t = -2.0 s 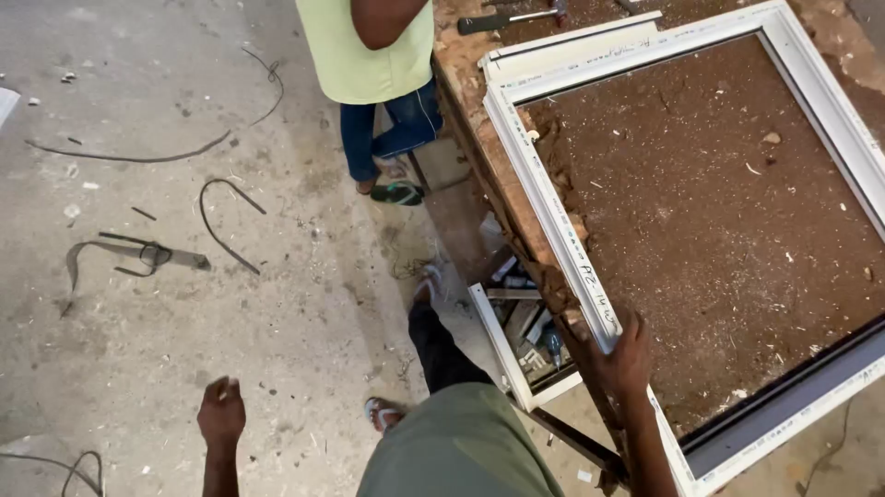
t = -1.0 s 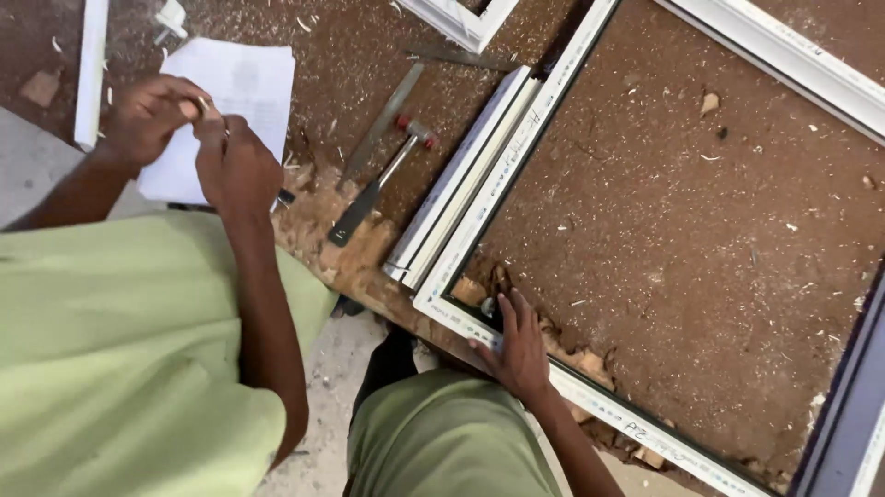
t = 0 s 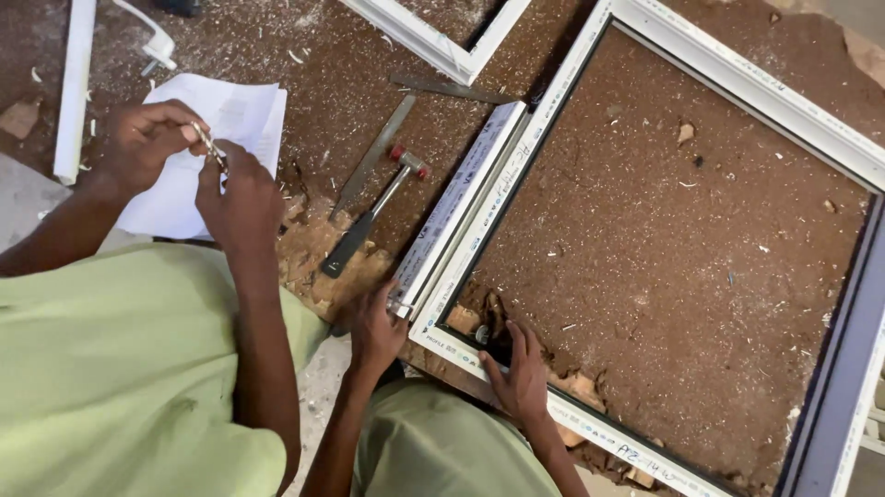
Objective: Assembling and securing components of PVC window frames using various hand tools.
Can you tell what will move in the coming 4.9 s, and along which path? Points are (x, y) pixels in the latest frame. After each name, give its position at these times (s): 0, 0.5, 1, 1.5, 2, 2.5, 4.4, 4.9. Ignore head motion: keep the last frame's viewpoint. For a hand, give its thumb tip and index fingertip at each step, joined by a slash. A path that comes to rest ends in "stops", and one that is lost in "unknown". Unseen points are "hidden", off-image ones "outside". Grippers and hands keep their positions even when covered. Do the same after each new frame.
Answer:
short white PVC profile with printed film: (458, 207) (485, 215) (473, 214) (473, 262) (479, 268) (484, 277) hidden hidden
left hand: (408, 309)/(394, 277) (473, 329)/(453, 300) (502, 350)/(483, 311) (517, 356)/(502, 335) (507, 364)/(497, 318) (506, 355)/(498, 339) unknown
right hand: (483, 351)/(512, 317) (507, 339)/(518, 313) (502, 313)/(510, 284) (539, 353)/(524, 322) (507, 375)/(503, 332) (509, 376)/(510, 353) (407, 232)/(423, 233) (374, 159)/(384, 178)

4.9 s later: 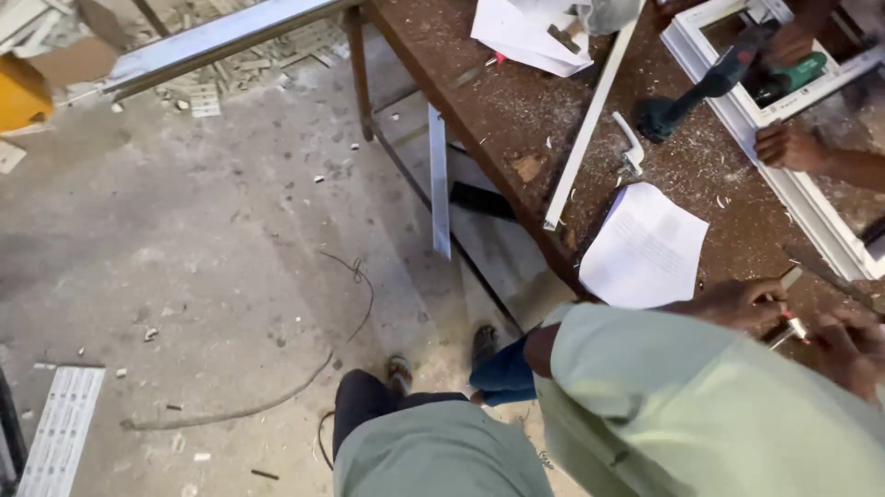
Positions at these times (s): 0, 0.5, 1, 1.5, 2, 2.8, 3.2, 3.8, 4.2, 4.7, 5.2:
tin snips with teal handles: hidden hidden outside outside outside outside (418, 217) outside outside outside outside
left hand: (783, 313)/(782, 310) (344, 164)/(348, 160) outside outside outside outside (445, 200)/(414, 236) outside outside outside outside
right hand: (828, 330)/(822, 347) (764, 365)/(760, 365) (535, 108)/(544, 114) (533, 81)/(550, 81) (542, 81)/(557, 79) (504, 39)/(513, 63) (373, 290)/(386, 323) outside outside outside outside

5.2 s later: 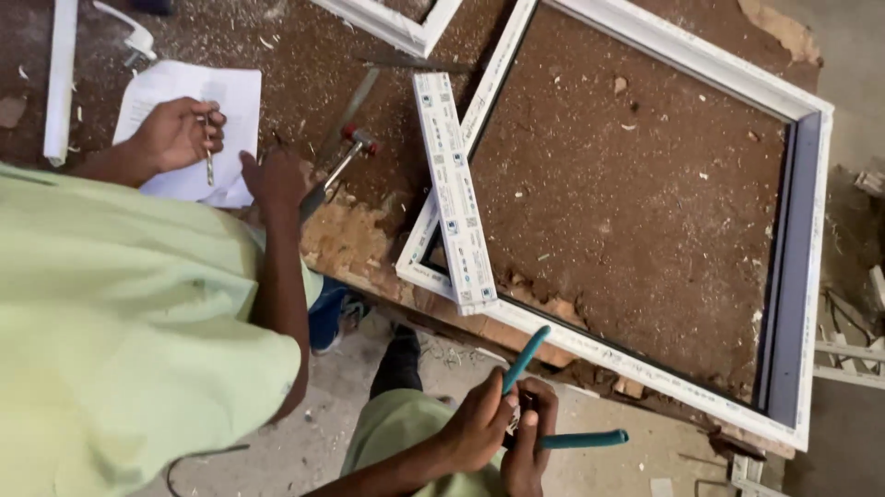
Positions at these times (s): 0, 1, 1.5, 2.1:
short white PVC profile with printed film: (455, 193) (455, 193) (455, 194) (452, 212)
tin snips with teal handles: (523, 418) (518, 387) (553, 382) (519, 368)
left hand: (513, 399)/(508, 381) (531, 376)/(525, 362) (466, 206)/(430, 188) (451, 189)/(436, 187)
right hand: (528, 409)/(522, 388) (555, 371)/(559, 337) (551, 396)/(555, 399) (531, 407)/(553, 380)

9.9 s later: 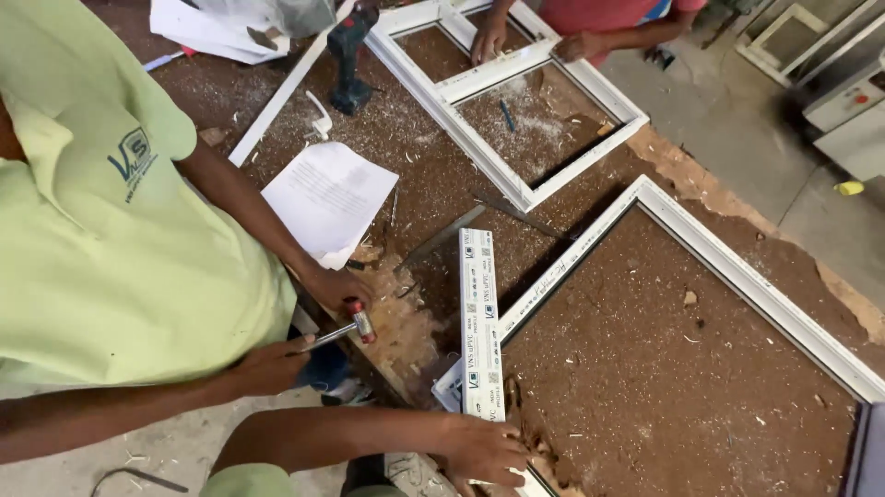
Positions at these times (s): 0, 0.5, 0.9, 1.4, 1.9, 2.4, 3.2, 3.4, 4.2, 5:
short white PVC profile with printed film: (483, 345) (478, 320) (470, 315) (453, 318) (453, 311) (451, 318) (453, 312) (452, 311) (440, 314) (440, 314)
small white PVC offcut: hidden hidden hidden (497, 471) (501, 469) (499, 471) (494, 467) (492, 467) (504, 425) (318, 388)
left hand: outside/(520, 478) (475, 484)/(516, 475) (498, 489)/(518, 462) (474, 495)/(525, 475) (474, 494)/(524, 473) (472, 494)/(520, 468) (466, 495)/(513, 464) (465, 495)/(513, 463) (515, 448)/(520, 434) (309, 388)/(332, 367)

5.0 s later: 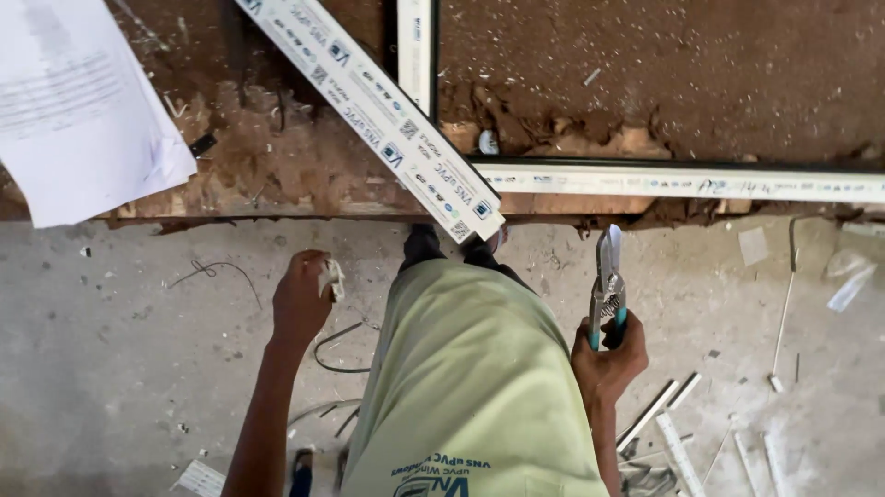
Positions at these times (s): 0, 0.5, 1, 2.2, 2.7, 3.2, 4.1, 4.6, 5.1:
short white PVC profile with printed film: (359, 94) (368, 79) (364, 53) (303, 58) hidden hidden hidden hidden hidden
tin snips with teal handles: (608, 287) (584, 267) (618, 318) hidden hidden hidden hidden hidden hidden
left hand: (324, 285)/(321, 255) (496, 246)/(507, 193) (550, 166)/(565, 132) (484, 357)/(468, 356) (470, 485)/(457, 486) unknown
right hand: (588, 321)/(615, 313) (557, 300)/(589, 290) (577, 331)/(607, 333) unknown

